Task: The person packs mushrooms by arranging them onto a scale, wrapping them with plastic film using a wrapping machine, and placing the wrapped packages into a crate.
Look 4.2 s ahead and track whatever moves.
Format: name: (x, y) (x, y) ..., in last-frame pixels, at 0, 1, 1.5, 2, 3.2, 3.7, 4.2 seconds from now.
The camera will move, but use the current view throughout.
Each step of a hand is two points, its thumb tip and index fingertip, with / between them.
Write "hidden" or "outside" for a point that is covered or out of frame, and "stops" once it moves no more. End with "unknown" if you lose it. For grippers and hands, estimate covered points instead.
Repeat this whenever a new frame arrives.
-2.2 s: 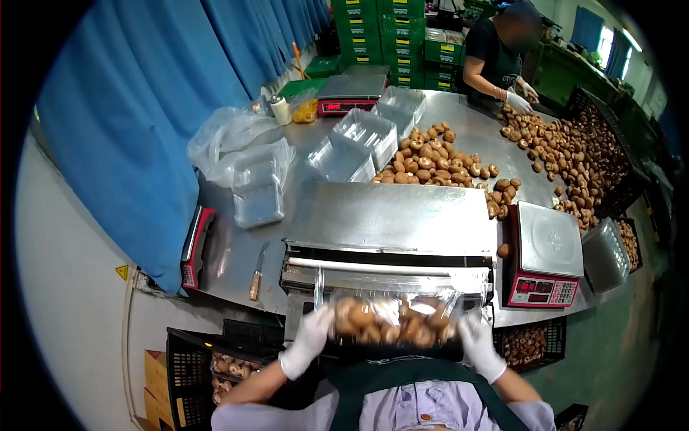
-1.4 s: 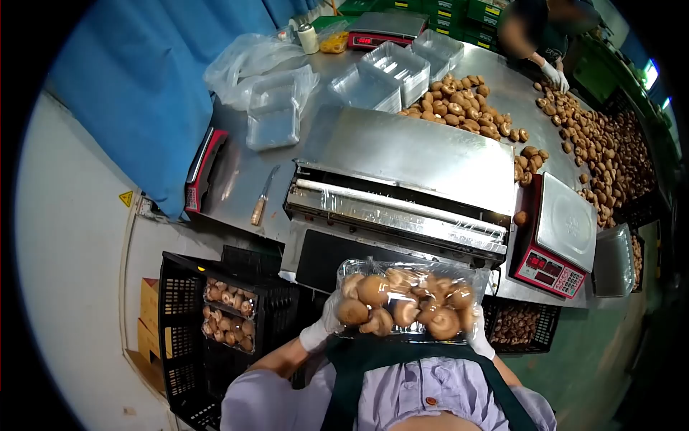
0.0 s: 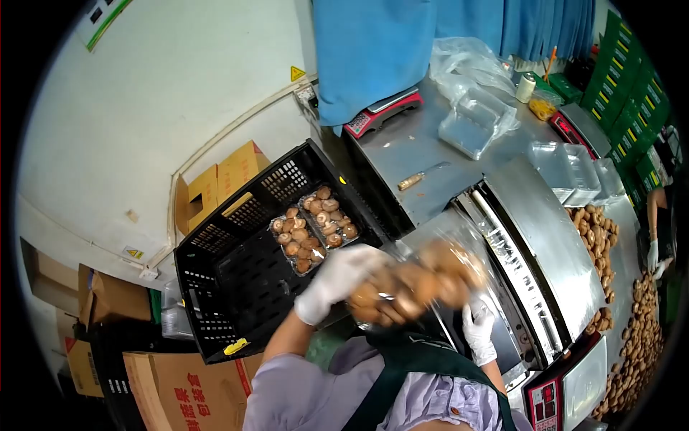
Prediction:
left hand: (382, 260)/(387, 259) (276, 254)/(274, 252) unknown

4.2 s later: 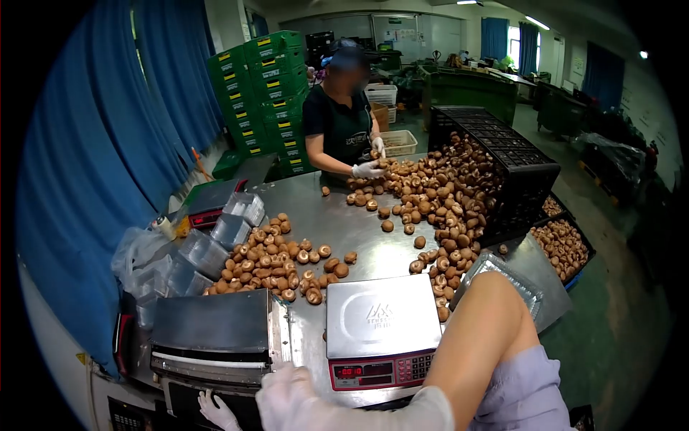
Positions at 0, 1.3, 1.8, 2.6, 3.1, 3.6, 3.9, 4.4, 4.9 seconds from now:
left hand: (217, 397)/(211, 393) (213, 398)/(207, 394) (214, 394)/(209, 391) (212, 398)/(205, 394) (211, 398)/(205, 394) (211, 398)/(205, 393) (213, 398)/(207, 391) (214, 397)/(207, 391) (202, 388)/(193, 380)
right hand: (303, 415)/(292, 394) (361, 353)/(343, 341) (364, 349)/(343, 339) (385, 275)/(382, 273) (396, 272)/(409, 268) (424, 259)/(430, 255) (479, 279)/(485, 275) (498, 303)/(500, 298) (498, 299)/(498, 298)

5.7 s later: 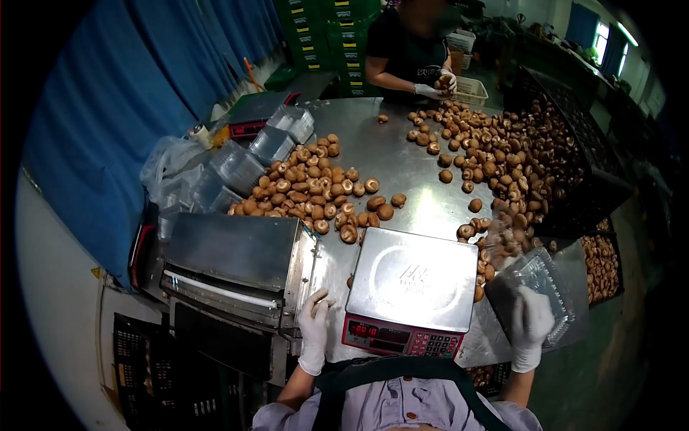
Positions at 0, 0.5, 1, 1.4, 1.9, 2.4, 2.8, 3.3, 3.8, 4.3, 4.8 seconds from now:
clear plastic tray: (509, 254) (406, 280) (407, 289) stops
handful of brown mushrooms: (366, 219) (366, 219) (366, 219) (359, 211) (356, 208) (360, 197) (385, 208) (409, 278) (412, 279) (412, 278) (416, 284)
left hand: (324, 303)/(323, 290) (328, 288)/(320, 272) (326, 233)/(332, 238) (326, 204)/(341, 206) (330, 196)/(346, 199) (344, 187)/(351, 185) (371, 194)/(378, 190) (404, 286)/(399, 267) (366, 285)/(362, 258) (401, 299)/(394, 262) (398, 301)/(407, 272)
right hand: (516, 298)/(520, 289) (438, 319)/(439, 309) (442, 182)/(435, 191) (377, 177)/(371, 192) (357, 197)/(355, 191) (364, 193)/(359, 174) (393, 211)/(394, 182) (415, 296)/(425, 269) (447, 295)/(459, 269) (433, 280)/(444, 252) (431, 292)/(433, 277)

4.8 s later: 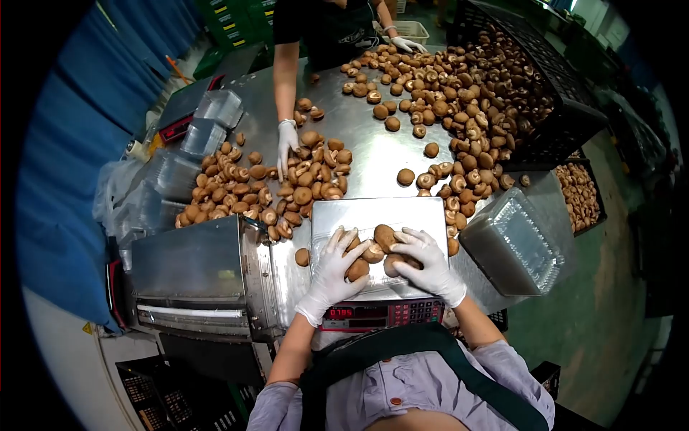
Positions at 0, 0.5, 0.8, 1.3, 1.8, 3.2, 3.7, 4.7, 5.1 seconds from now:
clear plastic tray: (381, 259) (381, 259) (381, 259) (381, 259) (381, 259) (369, 261) (366, 262) (332, 294) (212, 281)
handful of brown mushrooms: (380, 255) (372, 258) (372, 258) (372, 258) (372, 258) (369, 262) (366, 262) (331, 295) (210, 283)
round brown mushroom: (406, 177) (403, 178) (408, 169) (424, 213) (409, 228) (402, 237) (401, 236) (375, 268) (235, 257)
oval brown mushroom: hidden hidden (290, 207) (298, 206) (326, 254) (323, 257) (323, 257) (283, 279) (180, 274)
left hand: (365, 278)/(367, 245) (308, 248)/(298, 229) (297, 215)/(283, 200) (304, 210)/(294, 192) (321, 257)/(306, 231) (341, 282)/(316, 245) (291, 268)/(276, 250) (268, 296)/(262, 279) (176, 283)/(178, 274)
right hand: (397, 262)/(397, 245) (403, 180)/(400, 170) (406, 178)/(400, 163) (419, 228)/(416, 199) (415, 239)/(413, 211) (421, 252)/(421, 221) (447, 240)/(443, 230) (394, 286)/(397, 288) (247, 276)/(251, 279)

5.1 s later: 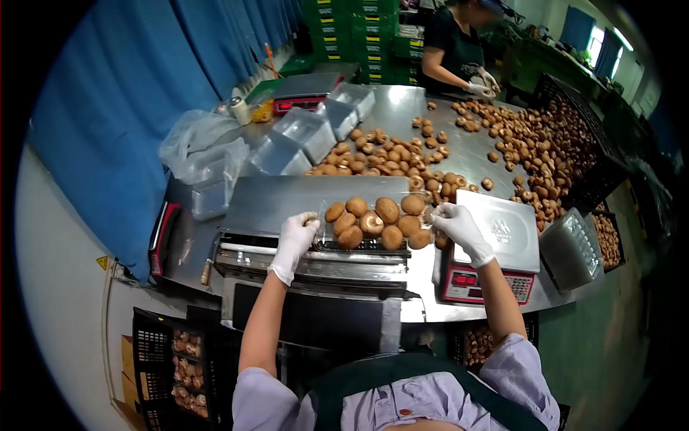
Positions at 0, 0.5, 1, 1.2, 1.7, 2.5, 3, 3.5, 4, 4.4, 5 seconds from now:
clear plastic tray: (376, 224) (317, 214) (317, 214) (317, 214) (317, 214) (314, 215) (313, 216) (315, 216) (313, 216) (313, 212) (311, 325)
handful of brown mushrooms: (376, 224) (316, 214) (316, 214) (316, 214) (316, 214) (313, 215) (312, 216) (314, 217) (312, 217) (313, 212) (310, 326)
round brown mushroom: (412, 205) (346, 200) (346, 200) (346, 200) (346, 200) (345, 202) (346, 201) (346, 203) (346, 202) (347, 198) (342, 313)
oval brown mushroom: (335, 211) (275, 206) (275, 206) (275, 206) (275, 206) (270, 208) (275, 208) (276, 209) (275, 208) (274, 204) (268, 321)
clear plastic wrapping film: hidden (305, 263) (306, 261) (310, 259) (279, 264) (314, 218) (313, 218) (315, 218) (313, 218) (313, 215) (311, 317)
left hand: (317, 221)/(317, 216) (249, 224)/(255, 215) (244, 261)/(252, 258) (244, 256)/(251, 253) (167, 253)/(169, 261) (259, 198)/(269, 210) (264, 206)/(267, 215) (264, 208)/(264, 220) (266, 205)/(266, 218) (263, 202)/(265, 217) (256, 320)/(261, 329)
right hand: (433, 218)/(433, 222) (376, 223)/(383, 219) (377, 272)/(369, 262) (382, 271)/(375, 261) (404, 294)/(400, 295) (358, 189)/(366, 211) (361, 211)/(372, 219) (359, 211)/(369, 222) (359, 211)/(369, 219) (360, 207)/(363, 218) (358, 318)/(368, 324)

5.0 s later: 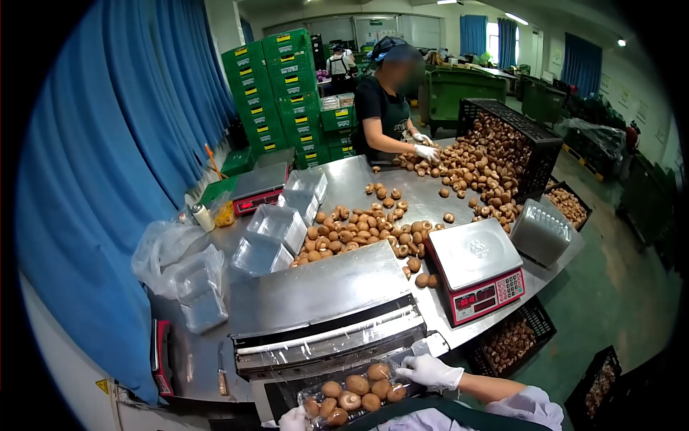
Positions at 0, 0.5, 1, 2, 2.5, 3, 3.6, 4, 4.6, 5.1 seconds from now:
clear plastic tray: (353, 394) (377, 393) (392, 416) (407, 400) (298, 428) hidden outside hidden hidden hidden
handful of brown mushrooms: (353, 395) (378, 396) (390, 423) (401, 409) outside hidden outside hidden hidden hidden
round brown mushroom: (379, 372) (405, 363) (444, 392) (427, 382) (254, 413) hidden hidden hidden hidden hidden
oval brown mushroom: (312, 406) (329, 412) outside hidden hidden hidden hidden hidden hidden hidden
clear plastic wrapping film: (351, 388) (378, 389) (393, 413) (413, 395) outside hidden outside hidden hidden hidden
left hand: (301, 409)/(309, 416) (378, 399)/(383, 400) (369, 420)/(376, 414) (384, 404)/(380, 397) outside unknown
right hand: (396, 369)/(405, 371) (406, 383)/(399, 381) (406, 367)/(399, 372) (383, 382)/(370, 385) (354, 400)/(349, 399) (349, 403)/(346, 405) (342, 405)/(340, 406) (388, 379)/(383, 376) (548, 237)/(550, 226) (554, 233)/(554, 234)

